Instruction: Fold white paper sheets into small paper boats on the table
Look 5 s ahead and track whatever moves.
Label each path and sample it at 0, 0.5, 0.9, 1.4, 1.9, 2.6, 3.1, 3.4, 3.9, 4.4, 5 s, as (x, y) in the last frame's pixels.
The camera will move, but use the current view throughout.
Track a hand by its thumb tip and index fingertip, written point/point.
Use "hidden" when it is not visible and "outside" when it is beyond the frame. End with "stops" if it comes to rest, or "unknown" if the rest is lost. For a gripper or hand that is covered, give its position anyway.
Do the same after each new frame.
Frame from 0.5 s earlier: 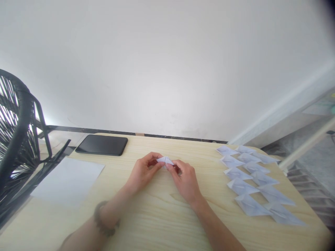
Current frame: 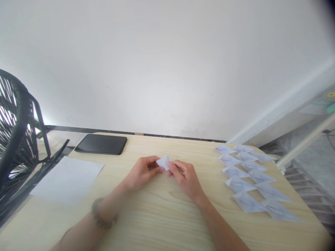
left hand: (165, 168)/(165, 170) (163, 164)/(166, 166) (163, 165)/(166, 167) (164, 164)/(165, 166) (163, 162)/(166, 166) (161, 163)/(165, 162) (164, 163)/(167, 163) (155, 153)/(157, 153) (164, 171)/(158, 158) (163, 175)/(159, 162) (160, 163)/(155, 159)
right hand: (171, 164)/(169, 175) (170, 167)/(168, 173) (169, 167)/(170, 175) (168, 167)/(168, 175) (167, 168)/(168, 175) (169, 169)/(165, 163) (172, 163)/(169, 166) (180, 159)/(176, 160) (179, 160)/(176, 160) (176, 162)/(171, 163) (171, 165)/(172, 156)

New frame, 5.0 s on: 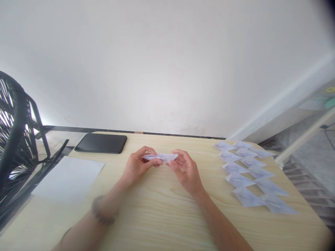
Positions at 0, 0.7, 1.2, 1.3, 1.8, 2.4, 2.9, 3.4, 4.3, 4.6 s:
small white folded paper boat: (161, 158) (167, 159) (167, 159) (168, 160) (168, 164) (167, 162) stops
left hand: (161, 161)/(155, 157) (163, 164)/(165, 163) (163, 163)/(166, 162) (165, 168)/(166, 152) (161, 164)/(166, 162) (160, 164)/(165, 162) (159, 163)/(162, 160) (161, 163)/(162, 168) (158, 160)/(160, 158) (160, 166)/(164, 164)
right hand: (172, 162)/(173, 153) (174, 159)/(176, 154) (174, 158)/(174, 157) (175, 157)/(174, 157) (170, 168)/(166, 163) (173, 164)/(170, 162) (174, 164)/(170, 161) (177, 160)/(171, 164) (176, 163)/(172, 160) (172, 166)/(169, 164)

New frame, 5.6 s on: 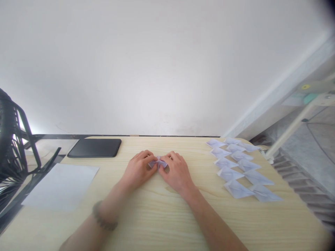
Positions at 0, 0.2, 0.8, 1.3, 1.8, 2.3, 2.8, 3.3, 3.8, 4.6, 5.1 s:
small white folded paper boat: (158, 163) (158, 161) (157, 160) (158, 161) (210, 144) (268, 162) (263, 162) (263, 164) stops
white paper sheet: (62, 186) (62, 186) (62, 186) (62, 186) (62, 186) (62, 186) (62, 186) (62, 186) (111, 187) (155, 155) (147, 176)
left hand: (156, 164)/(158, 163) (155, 161)/(155, 161) (149, 160)/(152, 159) (151, 161)/(151, 159) (154, 165)/(154, 164) (158, 168)/(160, 168) (159, 167)/(160, 167) (112, 169)/(105, 159) (119, 182)/(121, 171) (148, 154)/(146, 147) (147, 165)/(152, 174)
right hand: (161, 165)/(158, 161) (163, 165)/(163, 156) (168, 161)/(167, 162) (170, 159)/(167, 158) (226, 147)/(222, 144) (285, 167)/(283, 164) (278, 164)/(277, 159) (170, 180)/(163, 173) (144, 180)/(142, 169) (170, 154)/(172, 144) (164, 161)/(165, 150)

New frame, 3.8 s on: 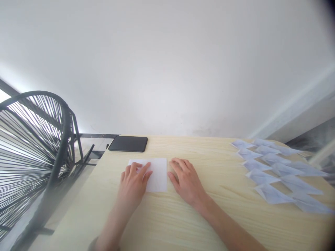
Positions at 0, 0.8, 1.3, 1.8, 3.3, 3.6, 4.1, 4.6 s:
white paper sheet: (148, 174) (186, 149) (181, 166) (185, 159) (184, 165) (185, 168) (181, 169) (187, 170)
left hand: (150, 173)/(149, 164) (175, 150)/(171, 144) (176, 159)/(180, 168) (176, 156)/(180, 157) (180, 158)/(181, 159) (181, 158)/(182, 161) (177, 158)/(177, 161) (179, 161)/(180, 164)
right hand: (171, 173)/(168, 164) (197, 151)/(196, 142) (190, 156)/(189, 147) (193, 157)/(188, 163) (186, 159)/(183, 159) (186, 159)/(183, 160) (193, 162)/(193, 166) (189, 162)/(186, 165)

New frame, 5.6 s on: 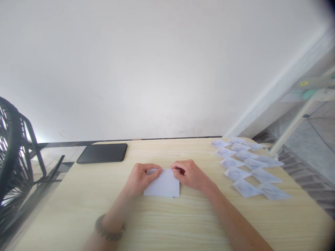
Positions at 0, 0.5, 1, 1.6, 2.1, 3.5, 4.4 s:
left hand: (161, 170)/(164, 173) (160, 168)/(163, 171) (156, 169)/(162, 169) (161, 170)/(164, 173) (161, 169)/(162, 167) (157, 170)/(166, 164) (161, 165)/(161, 167)
right hand: (176, 171)/(171, 174) (174, 170)/(170, 171) (175, 166)/(174, 170) (172, 169)/(172, 172) (173, 167)/(173, 168) (174, 175)/(166, 171) (171, 172)/(169, 168)

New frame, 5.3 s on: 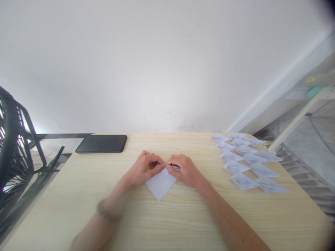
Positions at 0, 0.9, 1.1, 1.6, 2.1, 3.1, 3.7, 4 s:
white paper sheet: (161, 181) (158, 179) (159, 179) (162, 179) (160, 176) (163, 155) (166, 149) (165, 150)
left hand: (166, 165)/(165, 170) (159, 165)/(158, 171) (157, 164)/(157, 170) (157, 164)/(157, 170) (158, 161)/(159, 167) (155, 158)/(159, 156) (160, 163)/(165, 158) (159, 164)/(168, 156)
right hand: (168, 166)/(167, 171) (172, 166)/(173, 172) (173, 165)/(174, 171) (172, 165)/(173, 171) (170, 161)/(171, 166) (164, 173)/(162, 164) (174, 155)/(173, 157) (173, 155)/(174, 155)

